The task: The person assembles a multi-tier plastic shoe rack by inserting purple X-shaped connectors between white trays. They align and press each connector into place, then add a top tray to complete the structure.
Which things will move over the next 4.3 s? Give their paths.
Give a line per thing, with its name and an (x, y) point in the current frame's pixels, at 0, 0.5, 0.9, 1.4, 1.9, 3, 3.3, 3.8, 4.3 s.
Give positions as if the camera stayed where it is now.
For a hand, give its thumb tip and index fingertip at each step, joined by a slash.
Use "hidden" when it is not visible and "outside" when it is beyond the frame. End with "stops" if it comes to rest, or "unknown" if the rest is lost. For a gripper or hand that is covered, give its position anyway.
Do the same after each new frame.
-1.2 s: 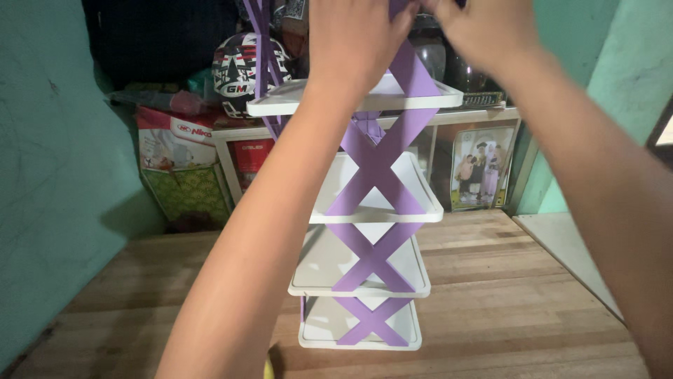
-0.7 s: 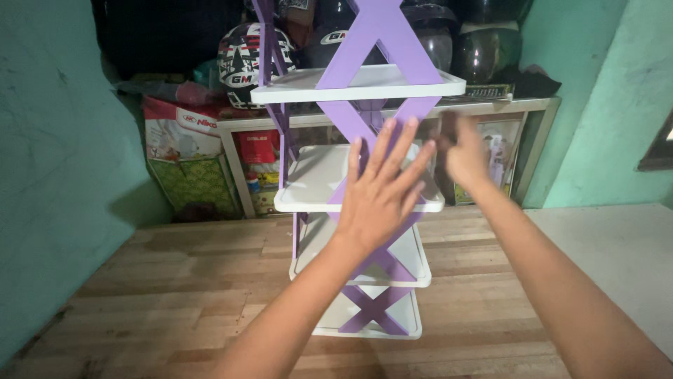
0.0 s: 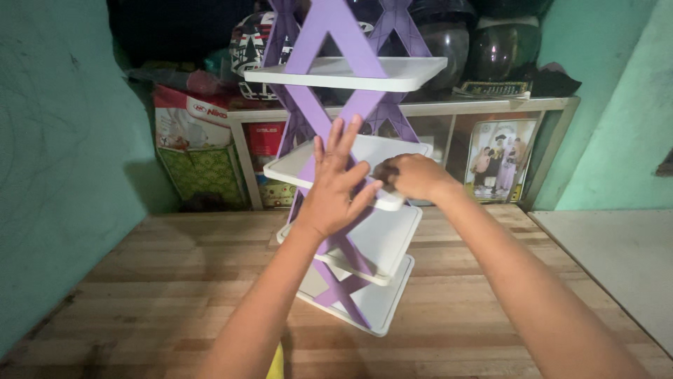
white and purple multi-tier shoe rack: (347, 166) (343, 160) (344, 157) (338, 158) (341, 153) (344, 159) stops
left hand: (378, 186)/(365, 178) (309, 168)/(309, 167) (284, 159)/(296, 159) (295, 161)/(295, 147) (332, 174)/(330, 167) (337, 181)/(331, 167) (328, 183)/(335, 161) (348, 200)/(331, 159) (345, 197)/(330, 164)
right hand: (384, 176)/(380, 169) (368, 173)/(372, 170) (362, 177)/(361, 176) (356, 186)/(362, 164) (351, 183)/(361, 163) (352, 184)/(364, 149) (353, 182)/(365, 145) (353, 189)/(371, 145) (357, 206)/(372, 161)

